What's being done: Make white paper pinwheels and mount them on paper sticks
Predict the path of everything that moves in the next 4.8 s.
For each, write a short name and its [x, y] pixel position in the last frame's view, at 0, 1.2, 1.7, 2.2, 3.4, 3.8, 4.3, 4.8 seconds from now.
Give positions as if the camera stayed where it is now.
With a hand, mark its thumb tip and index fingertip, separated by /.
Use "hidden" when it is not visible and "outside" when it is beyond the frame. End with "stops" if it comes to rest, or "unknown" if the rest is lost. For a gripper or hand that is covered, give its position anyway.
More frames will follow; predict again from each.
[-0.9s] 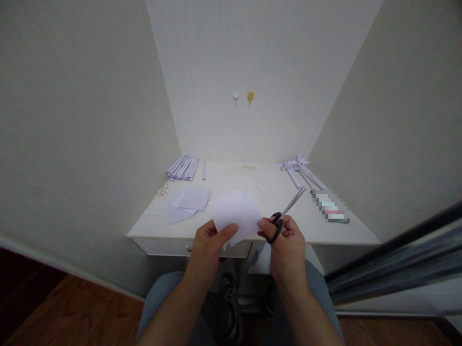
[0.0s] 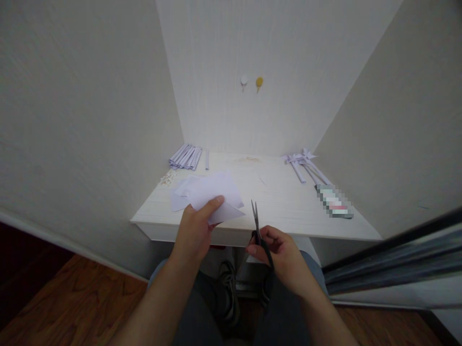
white paper square with diagonal slits: [215, 199] [214, 196] [214, 197] [214, 197] [222, 186] [222, 189] [241, 200] [246, 194]
black-handled scissors: [259, 236] [254, 238] [255, 239] [254, 239] [251, 186] stops
left hand: [225, 194]/[220, 186] [224, 194]/[217, 184] [224, 194]/[218, 184] [223, 194]/[219, 188] [225, 187]/[224, 190] [224, 186]/[221, 186] [243, 201]/[242, 199] [246, 194]/[243, 193]
right hand: [246, 248]/[255, 245] [244, 251]/[260, 254] [245, 250]/[260, 254] [244, 251]/[260, 254] [251, 188]/[253, 186] [251, 187]/[255, 184] [241, 190]/[245, 199] [254, 182]/[247, 192]

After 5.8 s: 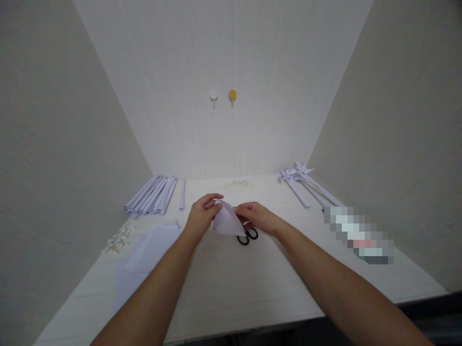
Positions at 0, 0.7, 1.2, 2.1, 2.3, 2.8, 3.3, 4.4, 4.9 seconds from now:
white paper square with diagonal slits: [227, 219] [232, 204] [229, 206] [225, 204] [219, 202] [220, 203] [218, 201] stops
black-handled scissors: [245, 233] [245, 233] [245, 233] [245, 233] [240, 229] [245, 222] [249, 216] [251, 199] [248, 209]
left hand: [224, 206]/[223, 198] [230, 209]/[227, 211] [227, 205]/[225, 208] [225, 204]/[222, 208] [220, 201]/[218, 204] [220, 202]/[217, 203] [221, 202]/[216, 202] [219, 201]/[213, 199] [219, 200]/[213, 198]
right hand: [229, 211]/[234, 219] [233, 205]/[234, 208] [232, 209]/[238, 214] [232, 213]/[238, 218] [236, 230]/[248, 228] [248, 226]/[254, 227] [249, 217]/[252, 215] [241, 208]/[255, 201] [236, 216]/[251, 215]

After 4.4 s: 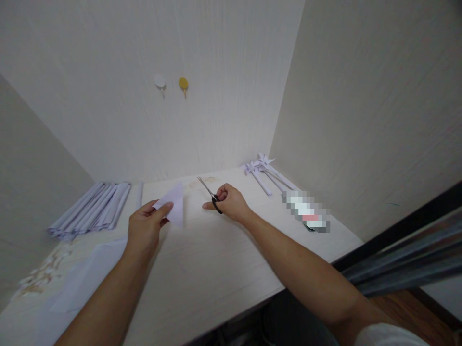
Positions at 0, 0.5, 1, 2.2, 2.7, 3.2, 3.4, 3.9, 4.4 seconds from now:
white paper square with diagonal slits: [173, 205] [172, 203] [168, 203] [164, 203] stops
black-handled scissors: [212, 196] [210, 206] [207, 209] [193, 220] [191, 221] [192, 221] [192, 220] [191, 224] [189, 225]
left hand: [174, 203]/[169, 202] [173, 203]/[168, 201] [169, 201]/[165, 201] [162, 203]/[159, 203] [166, 202]/[166, 200] [166, 200]/[167, 199] [167, 202]/[167, 200] [165, 202]/[165, 204] [164, 207]/[164, 210]
right hand: [202, 207]/[217, 197] [198, 216]/[215, 212] [195, 218]/[214, 223] [186, 235]/[205, 224] [183, 236]/[204, 225] [184, 236]/[205, 225] [185, 236]/[205, 225] [182, 239]/[204, 228] [184, 241]/[205, 229]

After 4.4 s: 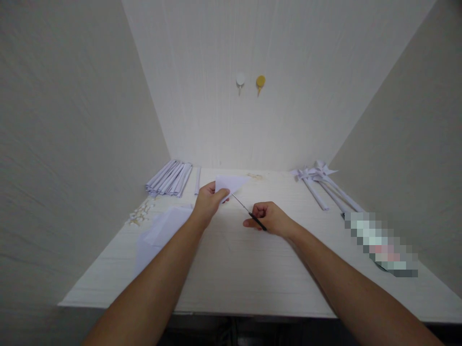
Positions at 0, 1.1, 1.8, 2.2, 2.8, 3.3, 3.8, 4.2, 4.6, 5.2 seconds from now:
white paper square with diagonal slits: [230, 185] [230, 187] [230, 187] [229, 187] [229, 187] [226, 184] [231, 188] [240, 193] [243, 197] [249, 207]
black-handled scissors: [250, 213] [250, 214] [251, 215] [251, 215] [251, 214] [258, 206] [257, 210] stops
left hand: [229, 190]/[228, 193] [229, 192]/[228, 194] [228, 192]/[228, 194] [228, 193]/[228, 195] [228, 192]/[228, 193] [226, 188]/[225, 190] [231, 194]/[232, 190] [233, 204]/[237, 197] [239, 197]/[240, 195] [249, 205]/[244, 196]
right hand: [240, 225]/[257, 221] [240, 226]/[257, 222] [241, 228]/[257, 223] [242, 229]/[258, 222] [242, 228]/[258, 222] [248, 216]/[265, 210] [257, 214]/[262, 214] [256, 200]/[255, 191] [255, 197]/[254, 199] [255, 200]/[257, 196]

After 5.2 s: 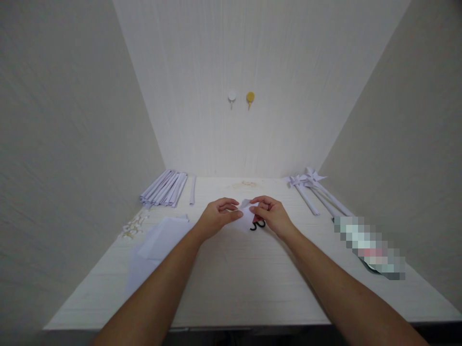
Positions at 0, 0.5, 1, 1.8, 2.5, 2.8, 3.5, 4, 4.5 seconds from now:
white paper square with diagonal slits: [243, 215] [241, 214] [226, 202] [113, 210] [109, 215] [105, 208] [232, 132] [266, 150] [269, 140]
small wooden pin with cotton tip: hidden hidden hidden hidden hidden [161, 201] [301, 116] [321, 102] [312, 96]
left hand: [243, 214]/[239, 205] [239, 216]/[238, 213] [228, 199]/[226, 196] [107, 212]/[112, 214] [103, 213]/[110, 213] [102, 207]/[108, 209] [241, 119]/[234, 121] [271, 136]/[259, 156] [271, 131]/[252, 157]
right hand: [249, 208]/[251, 204] [248, 210]/[250, 198] [247, 209]/[248, 200] [142, 214]/[145, 207] [136, 220]/[139, 212] [151, 200]/[156, 194] [302, 111]/[307, 96] [315, 109]/[330, 96] [310, 102]/[319, 89]

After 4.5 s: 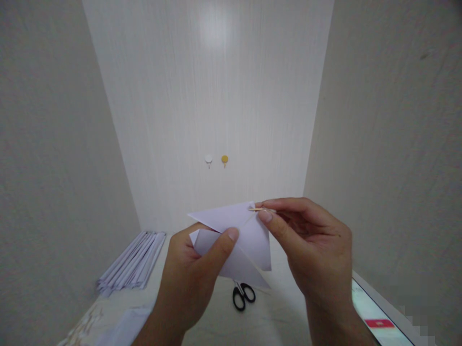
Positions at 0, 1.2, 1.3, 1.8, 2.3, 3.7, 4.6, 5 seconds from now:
white paper square with diagonal slits: [235, 238] [238, 252] [236, 257] [236, 257] [236, 255] [229, 271] [229, 283] [230, 292]
small wooden pin with cotton tip: [260, 209] [242, 225] [238, 227] [240, 225] [240, 224] [239, 230] [237, 238] [237, 241]
left hand: [235, 230]/[220, 258] [230, 231]/[224, 223] [230, 231]/[226, 227] [234, 228]/[229, 227] [232, 227]/[229, 227] [232, 231]/[226, 231] [233, 238]/[229, 240] [235, 240]/[231, 243]
right hand: [260, 211]/[263, 206] [246, 229]/[247, 229] [243, 231]/[244, 233] [244, 229]/[247, 229] [243, 230]/[246, 228] [238, 235]/[244, 233] stops

